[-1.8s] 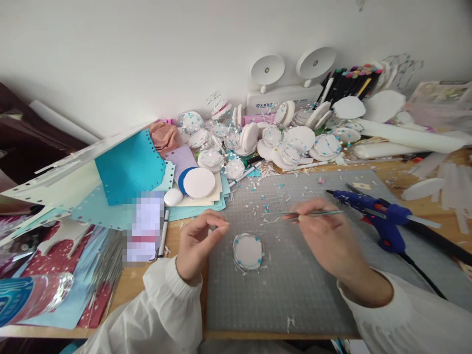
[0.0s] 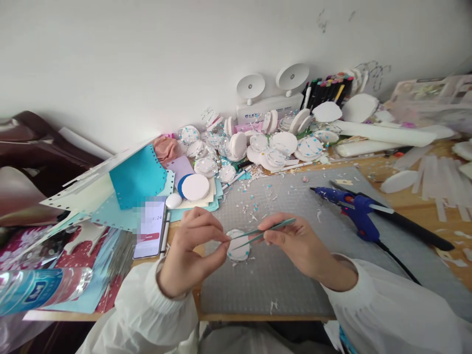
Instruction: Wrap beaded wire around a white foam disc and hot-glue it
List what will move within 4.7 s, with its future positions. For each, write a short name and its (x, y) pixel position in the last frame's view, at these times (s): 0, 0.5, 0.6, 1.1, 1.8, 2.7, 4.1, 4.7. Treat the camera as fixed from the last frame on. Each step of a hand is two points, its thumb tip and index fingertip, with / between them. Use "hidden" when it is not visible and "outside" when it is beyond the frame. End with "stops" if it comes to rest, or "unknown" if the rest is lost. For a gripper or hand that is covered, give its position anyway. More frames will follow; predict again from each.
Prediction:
teal tweezers: (263, 232) (290, 197) (295, 191) (281, 203) (274, 210) (260, 217) (270, 209) (279, 206)
left hand: (228, 240)/(231, 247) (190, 236)/(194, 243) (187, 237)/(191, 246) (207, 217)/(209, 207) (223, 222)/(234, 226) (234, 231)/(238, 228) (245, 278)/(245, 223) (232, 261)/(240, 217)
right hand: (262, 235)/(259, 230) (292, 195)/(287, 193) (293, 190)/(288, 188) (274, 205)/(276, 203) (268, 212)/(267, 212) (261, 212)/(269, 215) (268, 206)/(275, 208) (276, 204)/(284, 203)

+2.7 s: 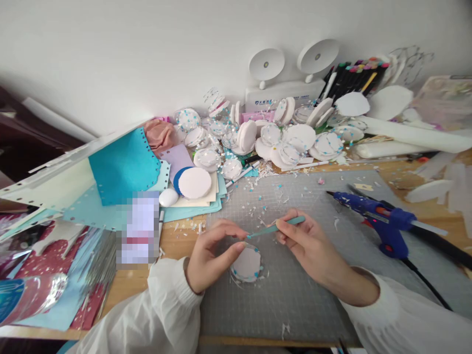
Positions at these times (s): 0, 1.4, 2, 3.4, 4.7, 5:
teal tweezers: (277, 227) (289, 218) (301, 215) (274, 236) (317, 278) (306, 300)
white foam disc with beaded wire: (246, 263) (246, 263) (243, 250) (255, 234) stops
left hand: (244, 243)/(248, 239) (257, 304)/(257, 233) (239, 278)/(251, 225) (237, 307)/(246, 279) (247, 298)/(253, 265) (238, 293)/(244, 268)
right hand: (279, 222)/(285, 224) (288, 215)/(294, 216) (299, 213)/(305, 211) (280, 232)/(286, 231) (312, 277)/(320, 276) (299, 298)/(302, 306)

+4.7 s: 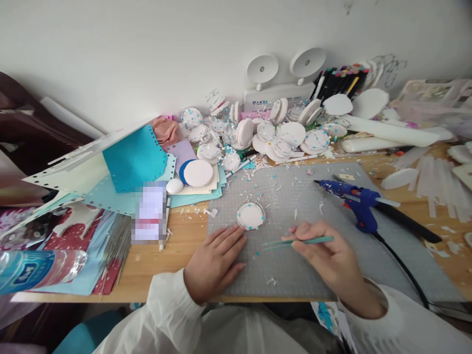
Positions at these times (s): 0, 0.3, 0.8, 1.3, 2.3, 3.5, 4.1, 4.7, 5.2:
teal tweezers: (299, 242) (290, 261) (296, 258) (299, 210) (272, 214) (276, 214) (242, 240) (250, 259) (240, 264)
blue hot glue gun: (355, 199) (355, 199) (355, 199) (355, 199) (355, 199) (355, 199) (355, 199) (355, 199) (335, 198)
small blue bead: (257, 254) (257, 254) (262, 251) (258, 217) (243, 225) (246, 225) (231, 224) (235, 229) (236, 224)
left hand: (243, 265)/(249, 240) (235, 260)/(241, 242) (208, 242)/(218, 232) (228, 214)/(226, 233) (243, 224)/(250, 231) (243, 226)/(252, 231) (245, 236)/(228, 263) (250, 240)/(224, 270) (244, 233)/(237, 258)
right hand: (294, 242)/(301, 240) (285, 261)/(286, 264) (291, 256)/(291, 261) (294, 212)/(303, 210) (272, 213)/(278, 211) (273, 214)/(279, 214) (258, 257)/(252, 267) (261, 276)/(251, 270) unknown

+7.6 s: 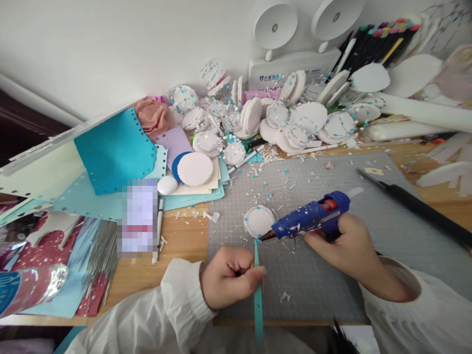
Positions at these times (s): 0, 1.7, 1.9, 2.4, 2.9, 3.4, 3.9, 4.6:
teal tweezers: (258, 291) (289, 329) (319, 344) (320, 299) (375, 242) (332, 247) (327, 257) (326, 260)
white foam disc with beaded wire: (260, 222) (260, 222) (260, 222) (260, 222) (259, 222) (249, 222) (253, 228) (253, 228)
blue hot glue gun: (312, 217) (380, 197) stops
small blue bead: (257, 240) (267, 260) (282, 269) (296, 236) (311, 199) (273, 222) (269, 231) (269, 232)
left hand: (272, 269)/(244, 290) (291, 284)/(255, 319) (305, 288)/(277, 337) (313, 280)/(300, 315) (264, 242)/(264, 198) (255, 238)/(241, 202) (260, 247)/(247, 211) (261, 249)/(246, 213)

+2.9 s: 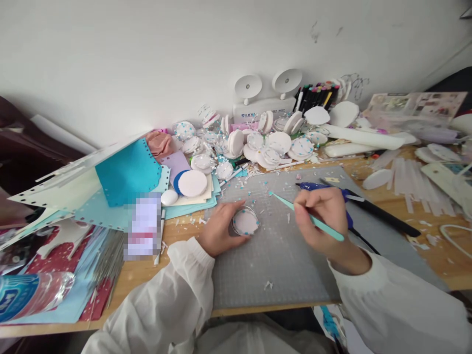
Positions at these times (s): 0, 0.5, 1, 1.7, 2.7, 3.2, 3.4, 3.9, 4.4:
teal tweezers: (308, 216) (289, 228) (286, 234) (286, 237) (286, 232) stops
white foam disc with beaded wire: (245, 222) (236, 220) stops
small blue bead: (271, 194) (252, 216) (249, 222) (249, 224) (249, 224) (248, 224) (249, 226) (249, 227) (248, 220)
left hand: (250, 239)/(247, 202) (241, 232)/(229, 205) (245, 239)/(233, 211) (245, 240)/(233, 212) (245, 241)/(233, 212) (245, 240)/(233, 211) (245, 239)/(232, 210) (245, 239)/(233, 210) (245, 240)/(230, 204)
right hand: (295, 208)/(310, 208) (279, 220)/(290, 220) (275, 228)/(285, 225) (275, 232)/(285, 229) (275, 224)/(282, 225) stops

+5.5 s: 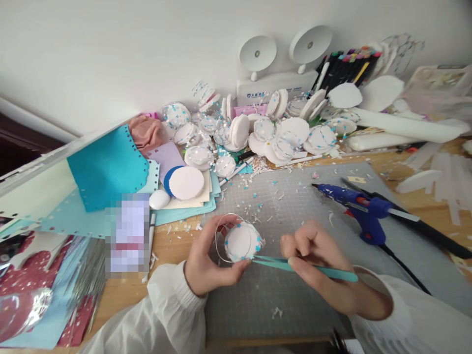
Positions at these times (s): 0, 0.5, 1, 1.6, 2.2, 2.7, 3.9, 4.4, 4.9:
teal tweezers: (305, 267) (339, 212) (315, 209) (292, 206) (265, 201) (308, 218) (285, 220) (267, 205) (245, 208)
white foam disc with beaded wire: (243, 242) (233, 231) (233, 230) (234, 233) (234, 234) (234, 236) (230, 245) (239, 248) (245, 255)
left hand: (245, 261)/(237, 220) (236, 246)/(225, 210) (237, 248)/(226, 209) (238, 251)/(232, 216) (239, 254)/(235, 218) (244, 262)/(236, 219) (214, 245)/(217, 219) (247, 277)/(243, 229) (255, 291)/(250, 243)
right hand: (295, 254)/(307, 258) (332, 200)/(328, 200) unknown

